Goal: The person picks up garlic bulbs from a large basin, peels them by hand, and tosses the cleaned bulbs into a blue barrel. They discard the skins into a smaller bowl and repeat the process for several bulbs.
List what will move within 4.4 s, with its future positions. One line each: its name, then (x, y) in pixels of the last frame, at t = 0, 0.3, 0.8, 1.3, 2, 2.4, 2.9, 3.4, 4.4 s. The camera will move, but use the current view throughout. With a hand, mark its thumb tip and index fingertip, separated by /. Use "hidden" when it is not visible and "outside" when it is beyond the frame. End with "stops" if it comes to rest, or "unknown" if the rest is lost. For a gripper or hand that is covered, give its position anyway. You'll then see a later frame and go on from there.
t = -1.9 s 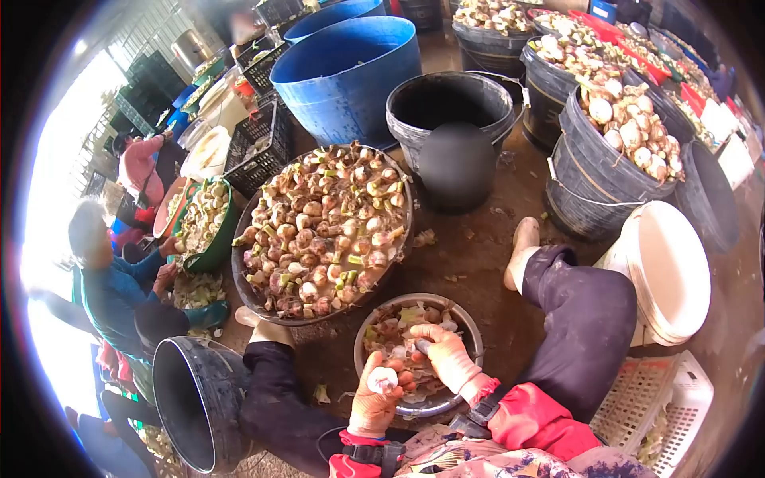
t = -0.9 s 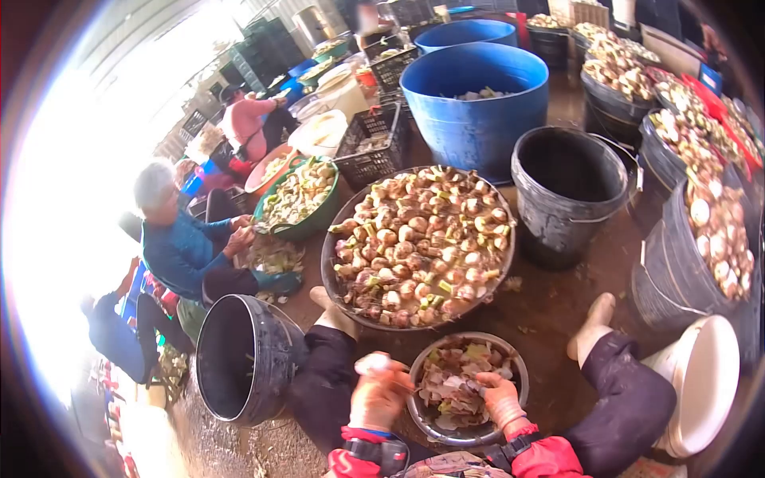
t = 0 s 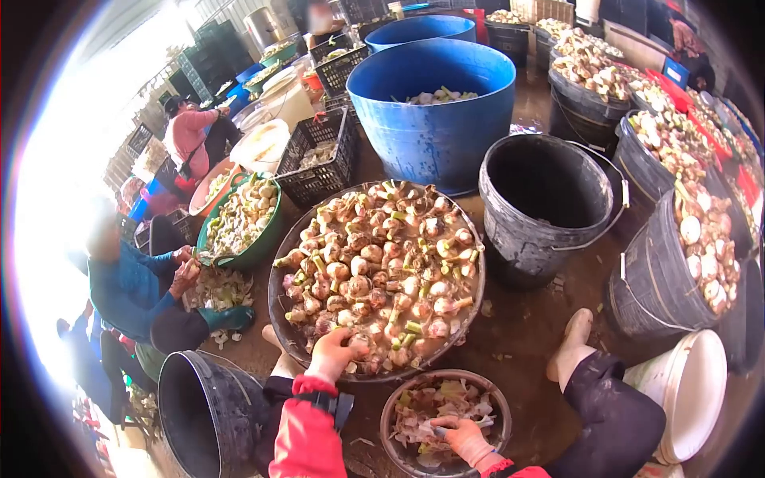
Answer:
garlic bulb with green stem: (357, 344) (422, 436) (452, 456) (440, 443) (416, 439) (436, 471) (430, 445) (396, 435) (415, 251)
small peeling knife: (440, 431) (451, 428) (458, 436) (453, 432) (445, 438) (463, 420) (452, 436) (458, 442) hidden
left hand: (363, 348)/(359, 336) (405, 447)/(412, 426) (459, 466)/(454, 449) (422, 438)/(433, 431) (417, 433)/(418, 425) outside/(440, 454) (421, 445)/(419, 433) (381, 433)/(394, 429) (390, 236)/(418, 236)
right hand: (436, 432)/(432, 425) (449, 429)/(441, 413) (453, 437)/(450, 421) (450, 430)/(446, 421) (441, 437)/(438, 426) (463, 417)/(463, 404) (449, 437)/(446, 422) (460, 440)/(458, 430) (441, 445)/(427, 436)

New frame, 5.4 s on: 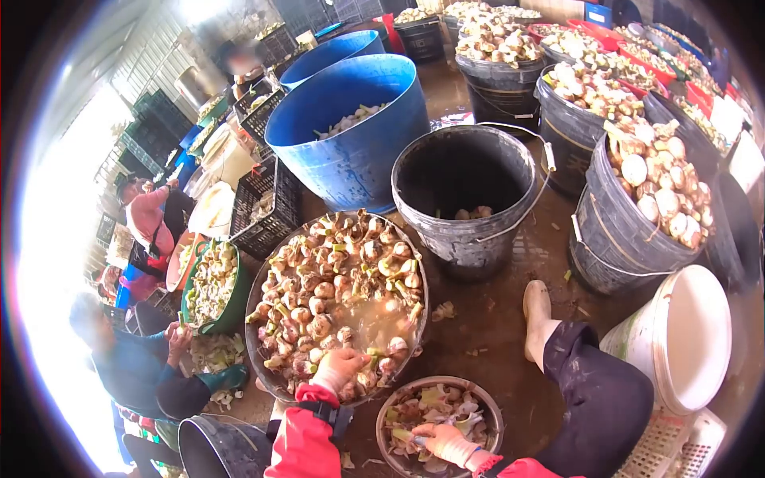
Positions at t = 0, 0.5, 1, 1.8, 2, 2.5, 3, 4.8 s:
garlic bulb with green stem: hidden hidden (408, 441) (401, 448) (416, 450) (414, 427) (414, 470) (351, 89)
small peeling knife: (420, 441) (419, 439) (430, 429) (424, 443) (429, 438) (442, 425) (449, 424) hidden
left hand: (368, 361)/(363, 361) (410, 343)/(397, 335) (401, 447)/(396, 425) (377, 444)/(389, 436) (423, 455)/(398, 433) (394, 442)/(396, 433) (399, 457)/(412, 450) (376, 274)/(376, 263)
right hand: (416, 439)/(413, 432) (420, 438)/(414, 429) (427, 429)/(423, 415) (422, 442)/(413, 425) (423, 437)/(416, 428) (436, 425)/(430, 413) (446, 418)/(440, 410) (423, 427)/(418, 422)

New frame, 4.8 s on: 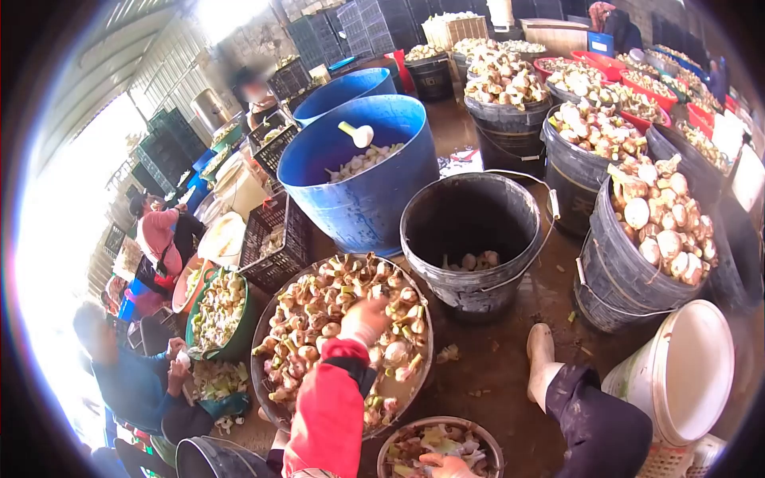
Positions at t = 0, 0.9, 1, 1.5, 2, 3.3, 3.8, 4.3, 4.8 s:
large garlic bulb: (397, 354) (402, 377) (406, 373) (389, 416) outside outside outside outside outside
small peeling knife: hidden (433, 465) (433, 463) (441, 456) (438, 472) hidden hidden outside (461, 462)
left hand: (383, 319)/(383, 308) (407, 368)/(399, 360) (420, 370)/(407, 358) (400, 428)/(385, 397) outside/(422, 466) outside/(383, 467) outside outside outside
right hand: (424, 465)/(419, 459) (430, 463)/(427, 455) (429, 460)/(426, 453) (435, 451)/(433, 439) (434, 470)/(430, 455) outside (459, 463)/(452, 455) outside/(419, 471) (456, 460)/(449, 447)

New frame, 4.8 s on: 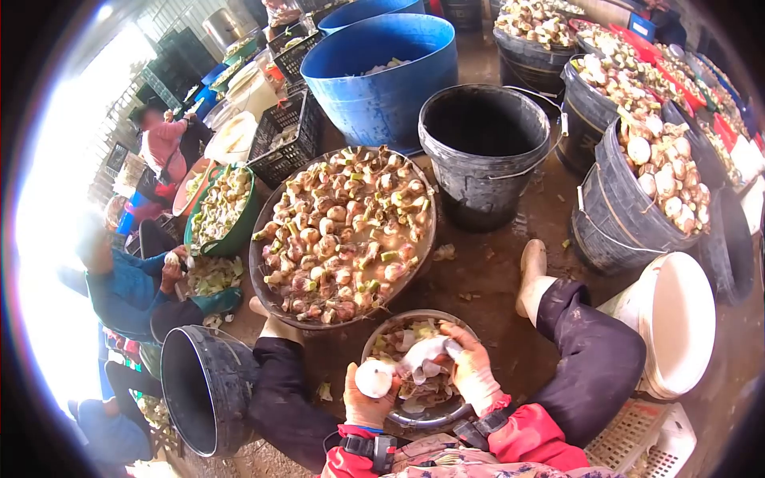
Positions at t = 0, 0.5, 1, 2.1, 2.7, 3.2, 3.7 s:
large garlic bulb: (374, 378) (386, 383) (363, 93) hidden hidden hidden hidden
small peeling knife: (452, 348) (407, 384) (430, 351) hidden (422, 355) (336, 388) (338, 380)
left hand: (352, 366)/(372, 363) (378, 375)/(386, 371) (320, 117)/(344, 125) (389, 351)/(390, 342) (243, 412)/(244, 417) outside outside
right hand: (447, 344)/(442, 329) (404, 383)/(402, 376) (425, 346)/(421, 344) (439, 333)/(443, 319) (426, 358)/(420, 340) (327, 391)/(322, 368) (328, 381)/(335, 362)

